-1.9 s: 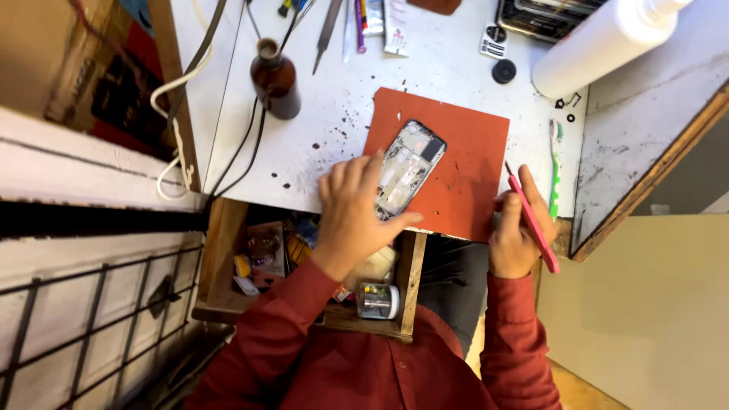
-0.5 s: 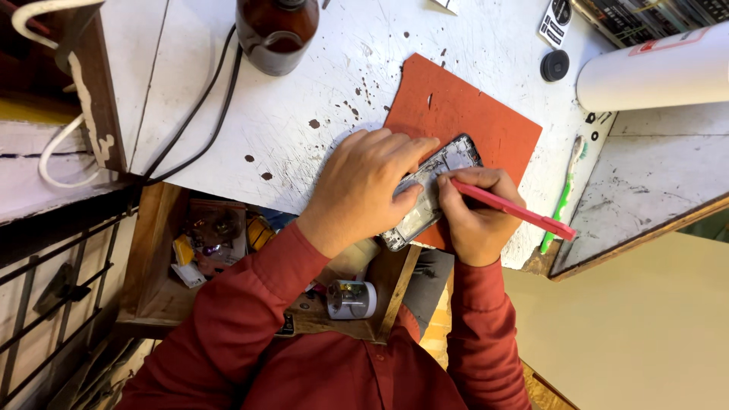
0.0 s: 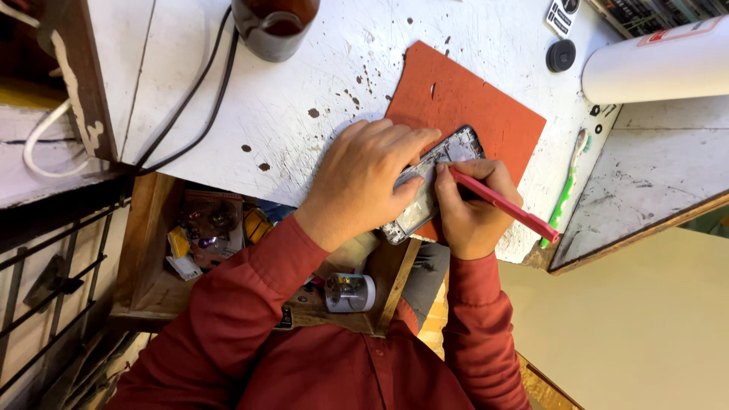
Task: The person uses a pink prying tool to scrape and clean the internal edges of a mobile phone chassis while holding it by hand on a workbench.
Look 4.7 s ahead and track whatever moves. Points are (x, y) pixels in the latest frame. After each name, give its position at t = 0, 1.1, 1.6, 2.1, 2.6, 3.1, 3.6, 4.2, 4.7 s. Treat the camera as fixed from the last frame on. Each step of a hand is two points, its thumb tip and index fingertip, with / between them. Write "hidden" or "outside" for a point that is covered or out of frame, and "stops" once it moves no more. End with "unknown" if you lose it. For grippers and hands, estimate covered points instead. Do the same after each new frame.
left hand: (415, 176)/(432, 136) (419, 176)/(434, 135) (419, 177)/(433, 136) (420, 177)/(432, 135) (419, 176)/(432, 135) (416, 176)/(426, 136) (414, 177)/(427, 135) (417, 174)/(428, 134) (410, 174)/(421, 147)

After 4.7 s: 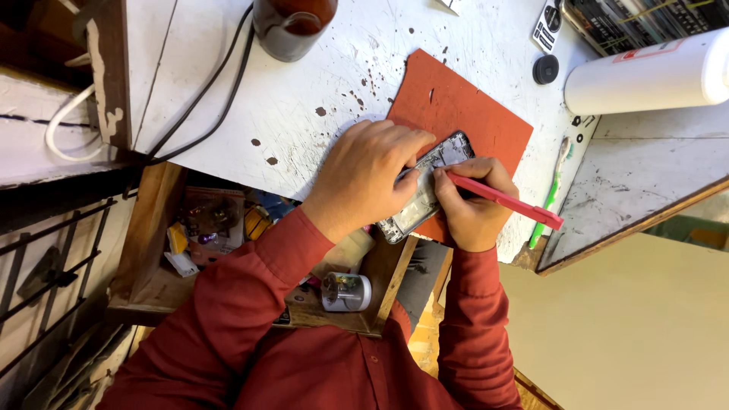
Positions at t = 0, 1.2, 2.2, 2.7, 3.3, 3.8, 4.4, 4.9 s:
pink prying tool: (502, 199) (499, 198) (499, 194) (526, 199) (529, 206) (487, 190) (477, 192) (480, 196)
mobile phone chassis: (424, 187) (425, 185) (425, 183) (426, 184) (442, 180) (437, 176) (434, 171) (430, 171)
left hand: (413, 170)/(425, 145) (411, 166)/(422, 146) (414, 164)/(425, 143) (413, 167)/(426, 143) (431, 195)/(447, 162) (416, 185)/(443, 101) (408, 174)/(439, 100) (412, 178)/(435, 103)
right hand: (440, 173)/(455, 176) (442, 165)/(458, 173) (441, 161)/(457, 169) (465, 164)/(485, 169) (469, 168)/(487, 173) (426, 172)/(438, 171) (424, 161)/(435, 167) (420, 168)/(433, 173)

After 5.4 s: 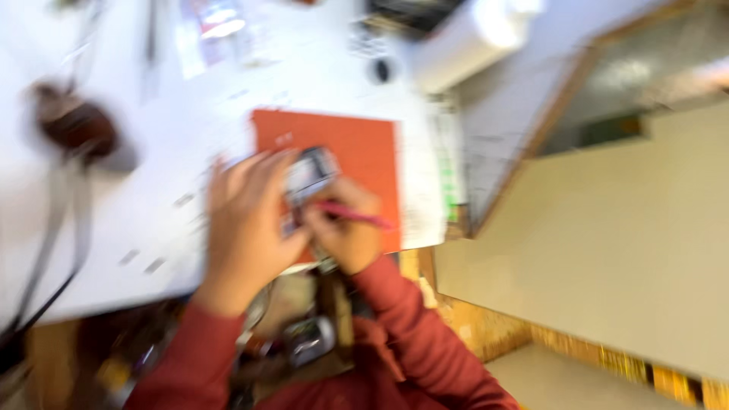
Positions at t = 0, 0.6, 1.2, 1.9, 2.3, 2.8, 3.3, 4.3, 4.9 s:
pink prying tool: (351, 214) (345, 215) (363, 210) (363, 211) (352, 220) (361, 213) (379, 205) (401, 228) (412, 193)
mobile phone chassis: (313, 203) (316, 194) (328, 204) (323, 207) (323, 207) (327, 210) (332, 210) (332, 196) (318, 196)
left hand: (305, 218)/(290, 156) (311, 209)/(299, 151) (311, 221)/(295, 153) (303, 220)/(290, 155) (301, 218)/(291, 155) (312, 221)/(292, 155) (314, 222)/(304, 160) (299, 183)/(289, 185) (306, 193)/(304, 176)
right hand: (311, 207)/(314, 206) (312, 208)/(308, 195) (312, 205)/(322, 206) (309, 201)/(322, 204) (306, 201)/(319, 203) (310, 206)/(323, 208) (324, 201)/(336, 203) (347, 228)/(359, 226) (357, 179)/(373, 179)

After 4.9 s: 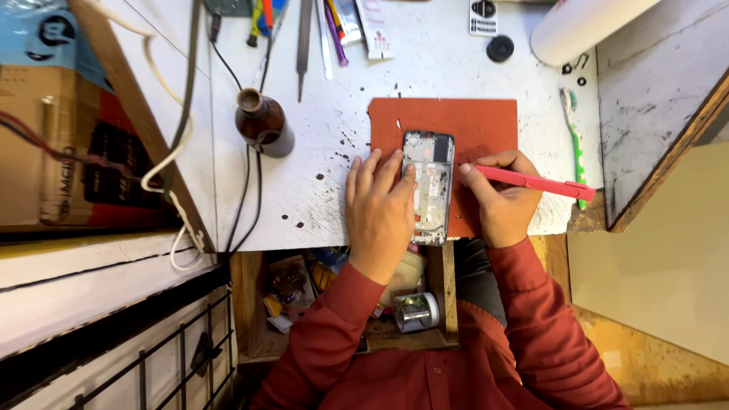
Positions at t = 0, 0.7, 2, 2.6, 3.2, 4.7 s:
mobile phone chassis: (426, 187) (422, 186) (424, 186) (430, 171) stops
left hand: (413, 183)/(412, 167) (406, 176)/(400, 177) (443, 227)/(436, 228) (422, 163)/(410, 162) outside outside
right hand: (466, 168)/(483, 168) (465, 165)/(482, 167) (478, 166)/(496, 165) (475, 161)/(492, 161) (479, 147)/(492, 149) (481, 150)/(492, 153)

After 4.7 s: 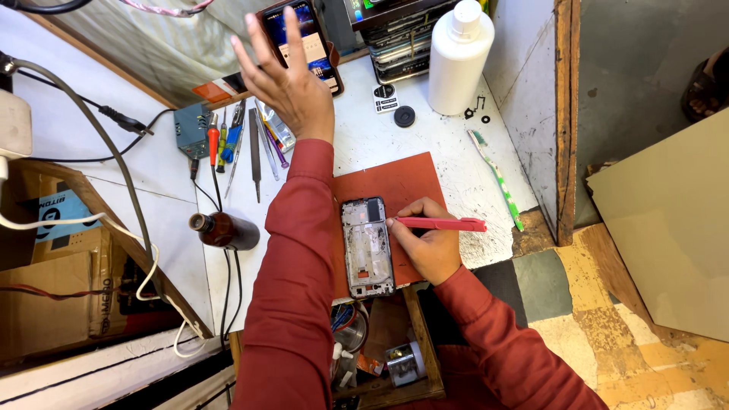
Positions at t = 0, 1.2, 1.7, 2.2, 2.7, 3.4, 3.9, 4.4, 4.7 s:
pink prying tool: (439, 223) (441, 223) (439, 224) (439, 225) (441, 218) (433, 220) (415, 211) (400, 230) (392, 237)
smartphone in brown flip case: (301, 48) (304, 53) (304, 51) (302, 47) (306, 83) hidden hidden hidden hidden
left hand: (290, 70)/(288, 11) (305, 84)/(306, 74) (320, 81)/(318, 66) (353, 74)/(339, 73) (310, 88)/(299, 87) (328, 236)/(324, 213) (356, 266)/(329, 209) (367, 266)/(337, 239) (359, 262)/(341, 232)
right hand: (391, 221)/(402, 221) (393, 222)/(405, 221) (392, 222)/(403, 222) (392, 223)/(404, 222) (392, 219)/(403, 217) (396, 228)/(401, 220) (379, 221)/(385, 213) (368, 249)/(373, 241) (362, 255)/(367, 248)

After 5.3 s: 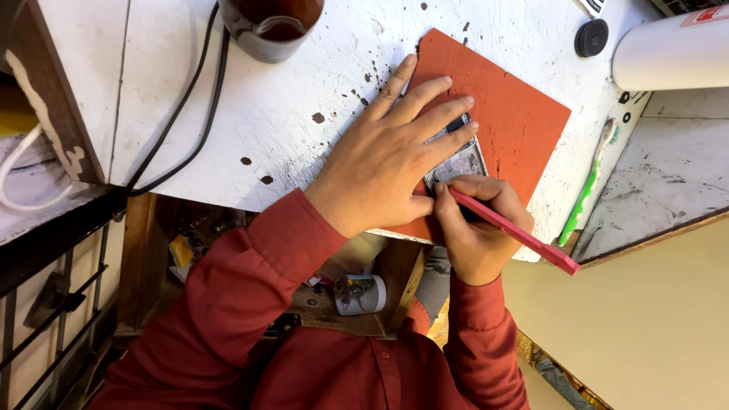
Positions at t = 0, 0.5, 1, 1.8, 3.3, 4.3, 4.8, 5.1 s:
pink prying tool: (510, 229) (510, 229) (514, 230) (514, 225) (514, 230) (516, 229) (520, 228) (528, 227)

